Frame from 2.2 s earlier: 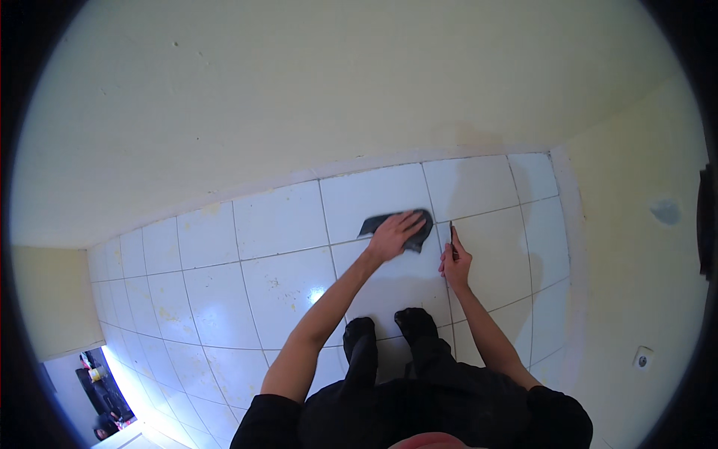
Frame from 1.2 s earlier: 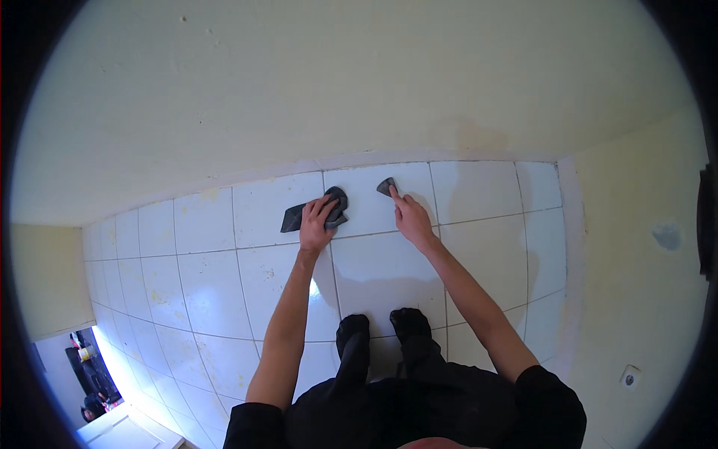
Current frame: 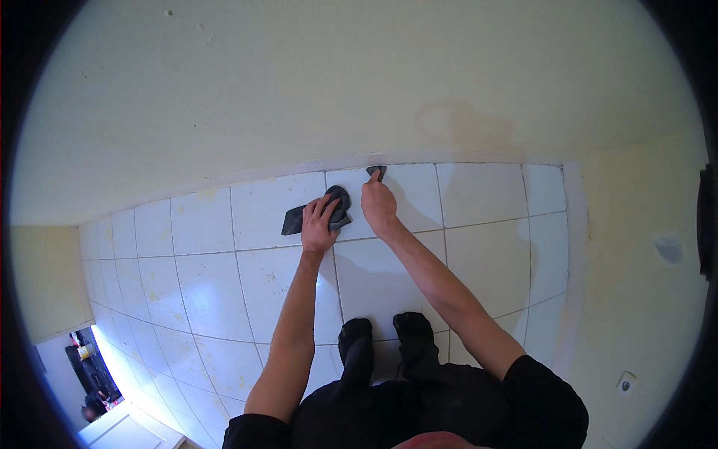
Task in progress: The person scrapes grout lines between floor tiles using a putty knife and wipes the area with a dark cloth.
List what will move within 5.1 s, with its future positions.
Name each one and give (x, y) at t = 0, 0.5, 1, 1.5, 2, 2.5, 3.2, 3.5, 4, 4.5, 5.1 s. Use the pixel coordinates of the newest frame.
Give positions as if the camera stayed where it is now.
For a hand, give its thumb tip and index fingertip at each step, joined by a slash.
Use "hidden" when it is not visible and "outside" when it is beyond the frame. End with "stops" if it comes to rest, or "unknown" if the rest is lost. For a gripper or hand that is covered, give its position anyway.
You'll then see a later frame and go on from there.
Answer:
putty knife: (376, 177) (380, 176) (381, 182) (395, 186) (390, 175) (392, 176) (392, 176) (389, 175) (390, 174) (397, 174) (405, 176)
right hand: (370, 192)/(380, 174) (376, 191)/(385, 172) (387, 201)/(389, 186) (396, 193)/(402, 198) (388, 179)/(388, 192) (389, 173)/(392, 189) (388, 174)/(394, 187) (386, 174)/(389, 189) (387, 175)/(390, 193) (394, 170)/(399, 186) (402, 173)/(408, 189)

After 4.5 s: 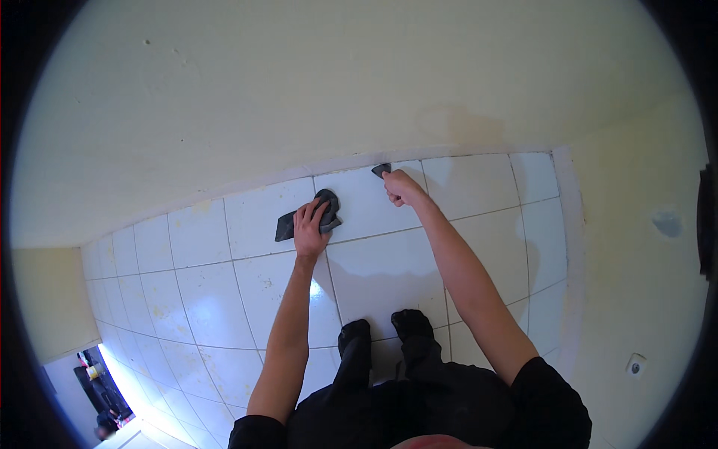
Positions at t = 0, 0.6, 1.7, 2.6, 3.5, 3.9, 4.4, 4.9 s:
putty knife: (385, 174) (393, 175) (397, 173) (411, 172) (415, 171) (400, 175) (368, 179) (360, 177)
right hand: (382, 171)/(387, 185) (391, 173)/(397, 188) (397, 169)/(402, 186) (408, 169)/(415, 185) (416, 168)/(418, 181) (400, 173)/(403, 187) (365, 183)/(369, 191) (356, 177)/(357, 187)

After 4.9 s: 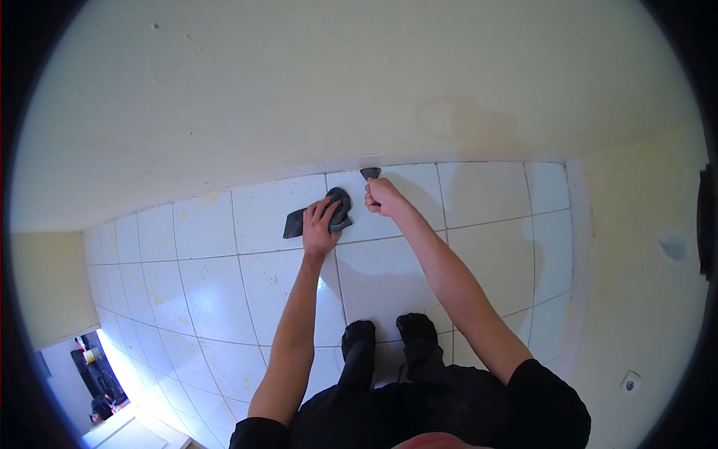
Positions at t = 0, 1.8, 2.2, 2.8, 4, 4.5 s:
putty knife: (371, 176) (363, 180) (361, 177) (356, 181) (355, 179) (346, 182)
right hand: (367, 176)/(368, 187) (360, 179)/(362, 192) (361, 176)/(361, 190) (353, 183)/(353, 196) (352, 177)/(352, 191) (344, 183)/(345, 197)

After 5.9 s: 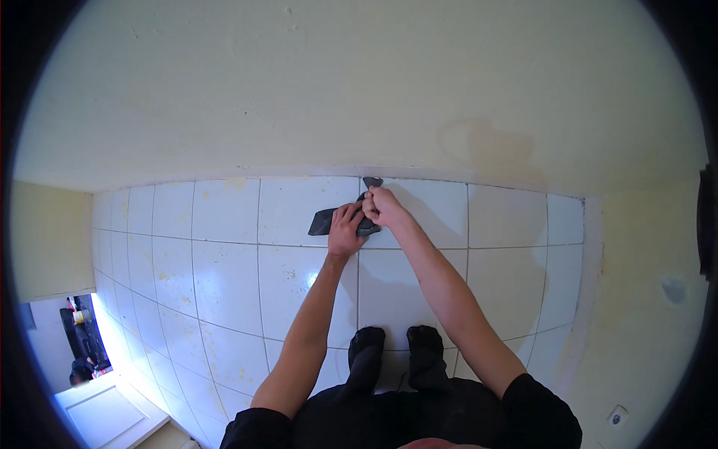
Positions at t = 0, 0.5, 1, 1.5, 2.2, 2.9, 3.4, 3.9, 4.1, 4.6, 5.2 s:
dark gray cloth: (346, 219) (344, 220) (345, 218) (343, 221) (387, 228) (411, 197) (276, 200) (390, 232) (399, 230) (393, 212) (314, 216)
putty knife: (372, 185) (367, 188) (371, 185) (373, 193) (470, 222) (492, 239) stops
left hand: (364, 232)/(367, 210) (363, 233)/(365, 210) (363, 232)/(366, 210) (362, 237)/(368, 213) (394, 246)/(412, 223) (427, 204)/(434, 190) (281, 206)/(278, 194) (425, 235)/(423, 231) (435, 236)/(432, 227) (416, 207)/(404, 197) (288, 205)/(284, 199)
right hand: (371, 183)/(370, 194) (367, 188)/(365, 201) (370, 184)/(367, 193) (372, 198)/(372, 212) (462, 234)/(455, 230) (485, 246)/(478, 247) stops

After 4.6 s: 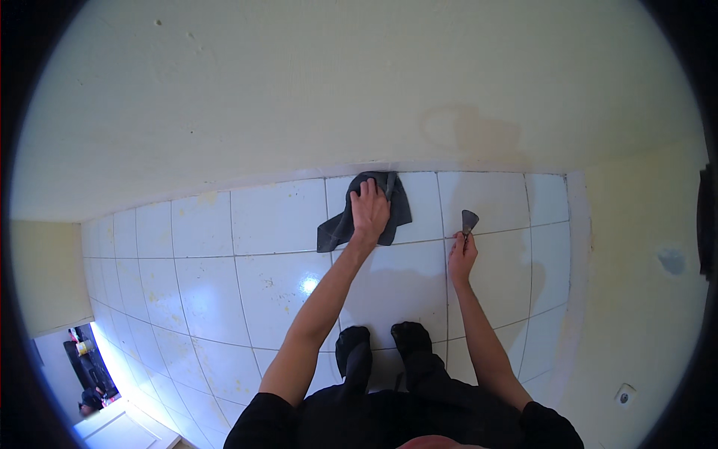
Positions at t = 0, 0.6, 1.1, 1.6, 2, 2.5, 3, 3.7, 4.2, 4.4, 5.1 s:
dark gray cloth: (366, 210) (288, 222) (291, 236) (311, 227) stops
putty knife: (468, 224) (468, 224) (411, 206) (374, 189) (371, 186) (368, 186) (369, 188) (368, 187) stops
left hand: (388, 202)/(376, 193) (260, 214)/(257, 208) (288, 224)/(293, 216) (343, 217)/(338, 208) stops
right hand: (460, 233)/(454, 238) (459, 233)/(453, 238) (419, 221)/(416, 202) (372, 214)/(378, 187) (371, 211)/(377, 185) (365, 208)/(374, 184) (364, 207)/(373, 184) (362, 205)/(372, 184) stops

